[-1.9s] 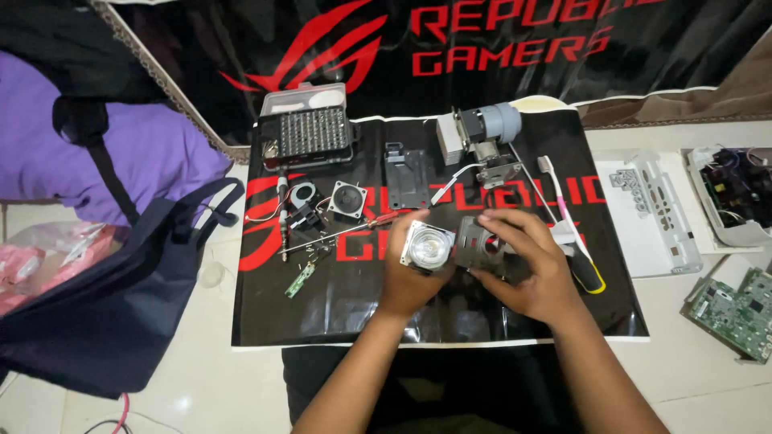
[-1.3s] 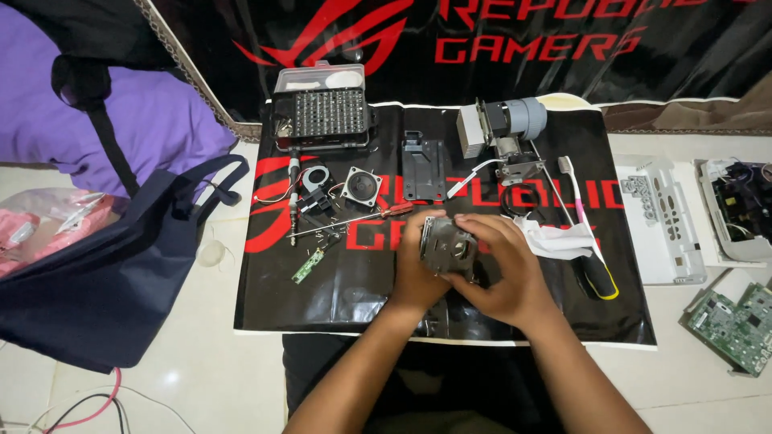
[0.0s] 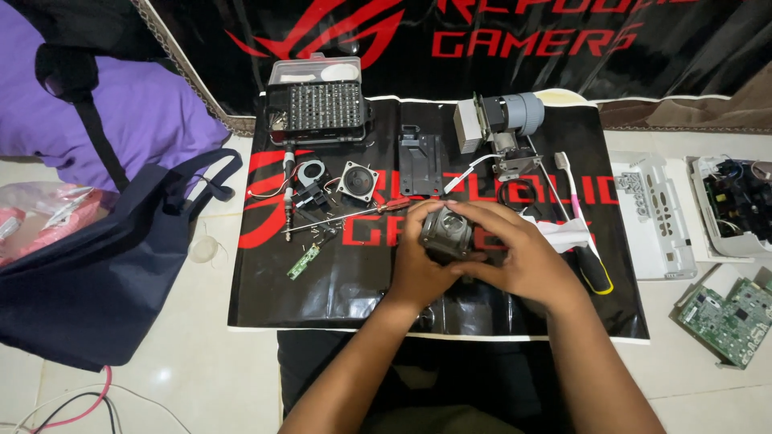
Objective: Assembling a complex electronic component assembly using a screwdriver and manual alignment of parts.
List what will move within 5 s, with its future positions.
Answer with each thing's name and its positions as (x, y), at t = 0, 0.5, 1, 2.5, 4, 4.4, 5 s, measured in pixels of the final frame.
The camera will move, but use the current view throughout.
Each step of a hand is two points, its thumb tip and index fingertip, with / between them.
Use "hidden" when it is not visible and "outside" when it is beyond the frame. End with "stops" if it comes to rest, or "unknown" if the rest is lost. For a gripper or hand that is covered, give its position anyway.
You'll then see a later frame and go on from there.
gray lamp cover with round lens: (449, 230) (442, 236) (453, 241) (516, 222) (509, 235) (505, 239) (512, 237)
left hand: (480, 259)/(442, 205) (485, 256)/(438, 212) (476, 245)/(427, 208) (487, 252)/(442, 217) (432, 261)/(435, 221) (441, 262)/(441, 226) (444, 264)/(443, 228)
right hand: (456, 274)/(453, 207) (473, 283)/(479, 203) (442, 263)/(456, 214) (509, 247)/(533, 205) (525, 248)/(524, 208) (506, 256)/(518, 215) (529, 251)/(529, 213)

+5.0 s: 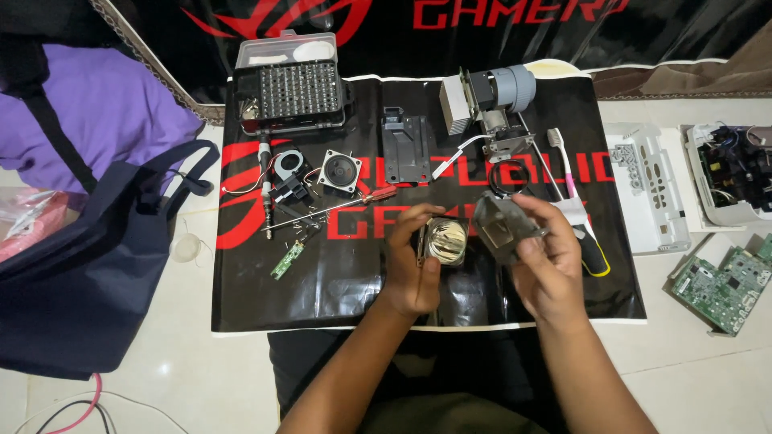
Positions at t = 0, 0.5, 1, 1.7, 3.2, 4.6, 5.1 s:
projector lamp reflector in black housing: (444, 242) (445, 243) (447, 242) (443, 239) (421, 251) (427, 243) (435, 231)
gray lamp cover with round lens: (504, 225) (507, 225) (502, 229) (478, 238) (412, 225) (428, 211) (454, 199)
left hand: (433, 260)/(430, 220) (434, 259)/(431, 221) (437, 259)/(431, 221) (445, 256)/(437, 219) (392, 221)/(405, 193) (412, 221)/(415, 197) (460, 261)/(423, 195)
right hand: (523, 240)/(522, 198) (531, 235)/(520, 197) (524, 243)/(520, 201) (474, 260)/(497, 213) (446, 251)/(447, 219) (456, 233)/(460, 214) (471, 205)/(452, 178)

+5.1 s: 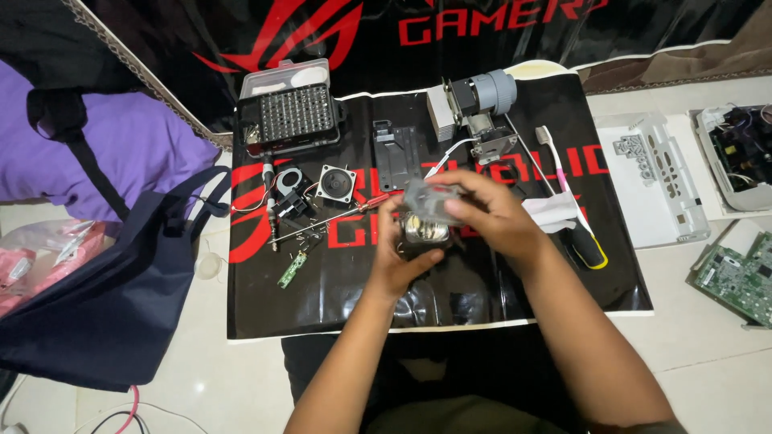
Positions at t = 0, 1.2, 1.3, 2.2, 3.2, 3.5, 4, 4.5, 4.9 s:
projector lamp reflector in black housing: (422, 233) (437, 236) (440, 239) (428, 240) (416, 170) (475, 90) (461, 71) (453, 71) (442, 72)
gray lamp cover with round lens: (432, 200) (450, 212) (449, 213) (447, 217) (451, 134) (518, 38) (488, 30) (478, 39) (477, 40)
left hand: (447, 259)/(410, 199) (451, 266)/(423, 202) (452, 267)/(426, 203) (453, 253)/(419, 196) (466, 191)/(398, 89) (537, 123)/outside (497, 85)/outside (492, 92)/outside (487, 89)/outside
right hand: (446, 205)/(429, 181) (480, 217)/(446, 186) (476, 220)/(444, 189) (450, 224)/(442, 179) (451, 167)/(440, 86) (535, 69)/outside (521, 52)/outside (514, 53)/outside (516, 60)/outside

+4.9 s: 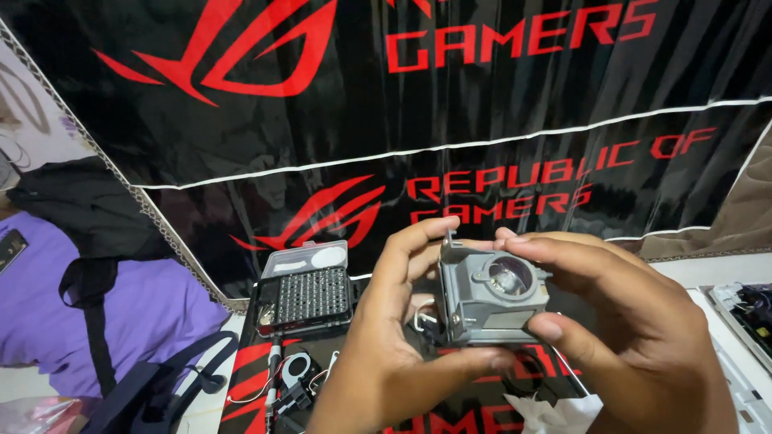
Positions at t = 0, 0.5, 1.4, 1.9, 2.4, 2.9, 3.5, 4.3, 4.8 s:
projector lamp reflector in black housing: (464, 338) (457, 336) (454, 309) (456, 331) (472, 343) (478, 335) stops
gray lamp cover with round lens: (492, 293) (486, 290) (446, 256) (449, 266) (472, 278) (484, 266) stops
left hand: (513, 366)/(457, 226) (510, 361)/(459, 229) (458, 302)/(440, 216) (449, 308)/(454, 222) (455, 315)/(480, 232) (461, 309)/(475, 228) (458, 304)/(481, 233) (455, 299)/(467, 225) (460, 311)/(468, 226)
right hand: (533, 316)/(518, 245) (521, 316)/(507, 247) (498, 301)/(488, 247) (493, 308)/(487, 281) (521, 316)/(492, 246) (529, 307)/(521, 241) (528, 306)/(518, 238) (530, 306)/(521, 239) (527, 306)/(517, 246)

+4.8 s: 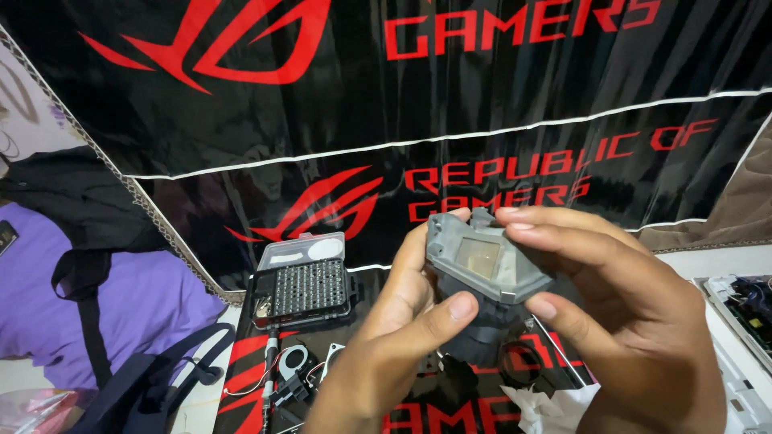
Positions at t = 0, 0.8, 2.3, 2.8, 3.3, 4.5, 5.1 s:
projector lamp reflector in black housing: (480, 323) (483, 317) (477, 316) (475, 323) (476, 324) (464, 304) (457, 302)
gray lamp cover with round lens: (482, 258) (489, 262) (479, 268) (485, 274) (500, 283) (501, 280) (487, 269)
left hand: (464, 301)/(470, 215) (488, 337)/(451, 207) (506, 332)/(469, 228) (505, 334)/(480, 229) (510, 335)/(505, 242) (492, 332)/(446, 217) (474, 311)/(438, 228)
right hand: (531, 296)/(521, 235) (558, 294)/(535, 237) (518, 303)/(538, 277) (524, 322)/(546, 297) (522, 334)/(547, 217) (514, 352)/(504, 250) (485, 324)/(501, 235)

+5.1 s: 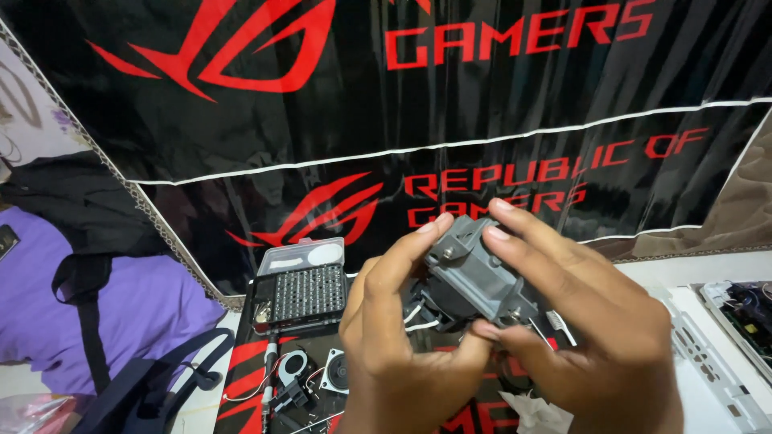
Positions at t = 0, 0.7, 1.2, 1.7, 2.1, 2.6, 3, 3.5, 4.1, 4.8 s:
projector lamp reflector in black housing: (451, 301) (474, 370) (459, 318) (455, 308) (485, 293) (467, 298) (404, 284) (403, 393) outside outside
gray lamp cover with round lens: (480, 270) (514, 320) (481, 269) (480, 262) (497, 221) (443, 232) (396, 227) (406, 416) outside outside
left hand: (468, 311)/(433, 230) (416, 344)/(458, 237) (468, 335)/(453, 225) (476, 338)/(443, 236) (455, 426)/(447, 213) (449, 398)/(431, 195) (380, 296)/(384, 210) (400, 397)/(407, 357) outside outside
right hand: (479, 323)/(493, 237) (532, 381)/(549, 305) (481, 371)/(510, 241) (467, 331)/(491, 234) (548, 295)/(515, 203) (527, 272)/(466, 218) (527, 264)/(557, 218) unknown

